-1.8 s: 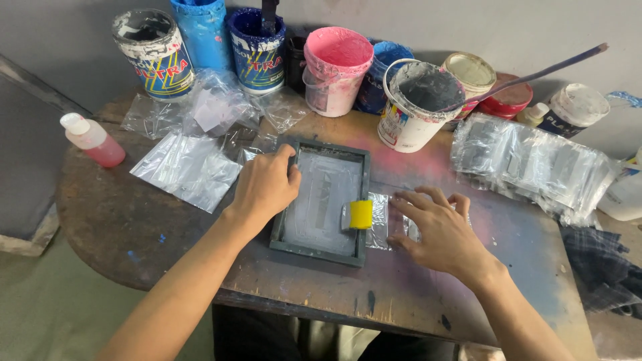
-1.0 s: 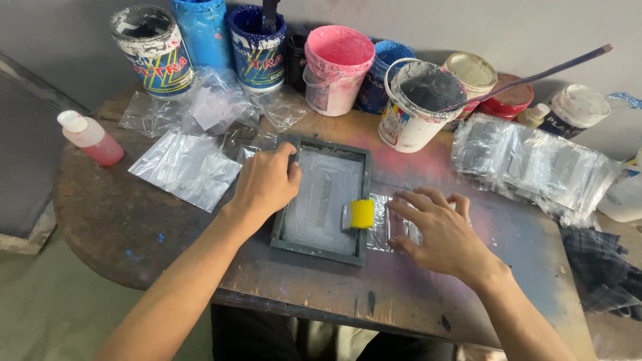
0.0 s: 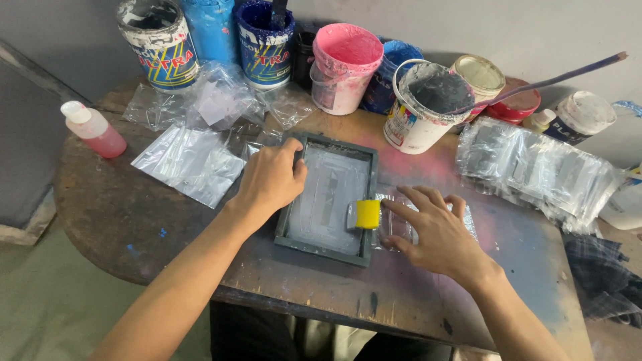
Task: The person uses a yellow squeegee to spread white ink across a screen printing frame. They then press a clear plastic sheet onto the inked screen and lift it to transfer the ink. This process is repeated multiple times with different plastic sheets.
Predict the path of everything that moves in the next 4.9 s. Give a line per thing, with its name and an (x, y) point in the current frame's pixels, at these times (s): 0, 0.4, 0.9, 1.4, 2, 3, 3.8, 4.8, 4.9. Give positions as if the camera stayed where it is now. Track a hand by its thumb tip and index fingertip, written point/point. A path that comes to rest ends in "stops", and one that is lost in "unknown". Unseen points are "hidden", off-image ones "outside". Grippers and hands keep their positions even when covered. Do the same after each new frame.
yellow squeegee: (366, 214) (366, 214) (363, 214) (339, 163) (331, 168) (325, 177) (314, 224) (318, 186) (316, 201)
left hand: (298, 160)/(297, 151) (297, 161)/(296, 151) (297, 164)/(297, 160) (292, 163)/(294, 160) (290, 162)/(291, 163) (289, 163)/(292, 157) (292, 166)/(289, 168) stops
right hand: (387, 241)/(384, 205) (384, 245)/(385, 205) (365, 207)/(382, 218) (345, 157)/(347, 149) (337, 165)/(337, 158) (335, 173)/(334, 180) (327, 225)/(326, 228) (325, 184)/(327, 192) (328, 199)/(326, 208)

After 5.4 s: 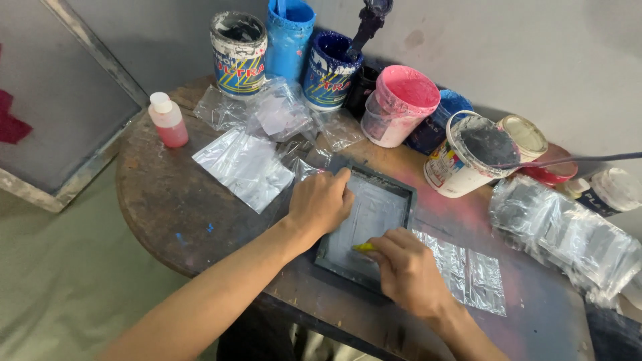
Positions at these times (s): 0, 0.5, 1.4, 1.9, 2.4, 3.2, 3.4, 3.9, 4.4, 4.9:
yellow squeegee: (364, 247) (367, 193) (375, 226) (379, 203) (368, 258) (368, 197) (362, 226) (385, 226) (364, 188) (349, 255)
right hand: (372, 250)/(369, 249) (373, 194)/(372, 193) (380, 225)/(380, 224) (387, 204)/(384, 205) (376, 257)/(372, 262) (373, 198)/(374, 199) (368, 227)/(366, 233) (390, 223)/(390, 224) (368, 188)/(369, 190) (367, 252)/(359, 261)

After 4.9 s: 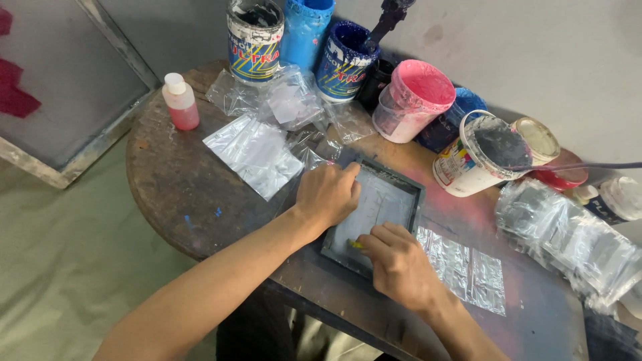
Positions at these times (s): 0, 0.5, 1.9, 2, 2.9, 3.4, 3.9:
yellow squeegee: (356, 245) (394, 183) (372, 236) (395, 208) (379, 219) (386, 226) (376, 184)
left hand: (349, 180)/(344, 185) (349, 182)/(352, 177) (354, 182)/(350, 173) (347, 184)/(350, 181) (350, 181)/(349, 184) (350, 180)/(348, 180) (352, 179)/(352, 177)
right hand: (374, 243)/(366, 251) (397, 186)/(400, 185) (382, 235)/(379, 238) (402, 208)/(401, 209) (388, 222)/(382, 224) (396, 224)/(393, 225) (379, 186)/(379, 187)

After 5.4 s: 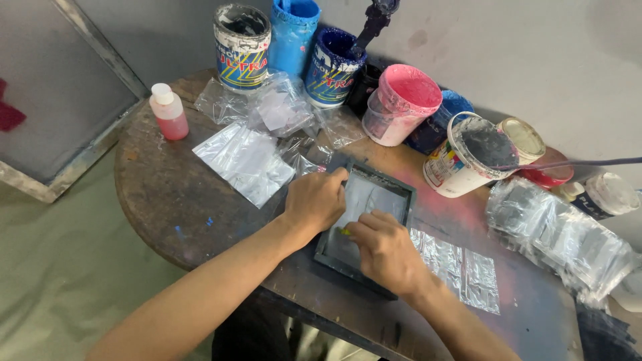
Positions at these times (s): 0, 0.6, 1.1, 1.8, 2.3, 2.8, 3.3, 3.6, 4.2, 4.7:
yellow squeegee: (345, 232) (390, 190) (371, 188) (359, 252) (402, 235) (404, 244) stops
left hand: (334, 187)/(342, 183) (334, 188)/(343, 182) (334, 188)/(343, 180) (333, 188)/(336, 193) (335, 187)/(341, 183) (336, 187)/(336, 192) (338, 182)/(342, 182) (351, 189)/(342, 176) (346, 189)/(340, 178) (341, 188)/(336, 180)
right hand: (357, 230)/(346, 237) (393, 189)/(395, 187) (375, 191)/(376, 191) (378, 255)/(362, 257) (411, 230)/(404, 227) (409, 239)/(405, 234) (418, 233)/(421, 222) (438, 245)/(428, 238) (424, 258)/(419, 244) (423, 257)/(418, 241)

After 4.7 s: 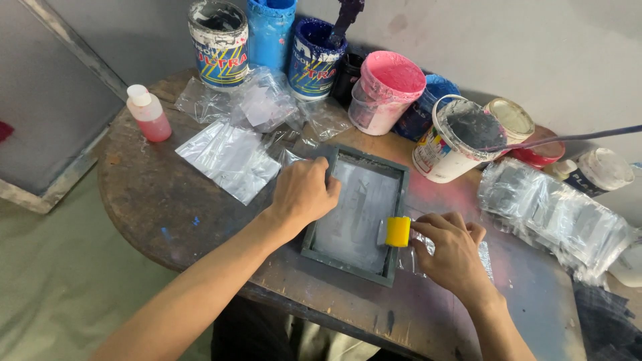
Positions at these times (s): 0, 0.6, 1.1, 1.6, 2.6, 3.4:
dark screen printing frame: (355, 215) (347, 185) (335, 193) (337, 196) (360, 224) (372, 220)
clear plastic sheet: (411, 252) (410, 247) (410, 246) (404, 246) (468, 262) (521, 261)
left hand: (327, 179)/(322, 171) (318, 145)/(310, 139) (308, 154)/(303, 162) (311, 158)/(307, 164) (386, 176)/(374, 173) (472, 201)/(461, 205)
right hand: (414, 243)/(409, 228) (416, 243)/(410, 225) (498, 237)/(487, 236) (489, 246)/(485, 247) (559, 291)/(552, 273) (618, 300)/(611, 297)

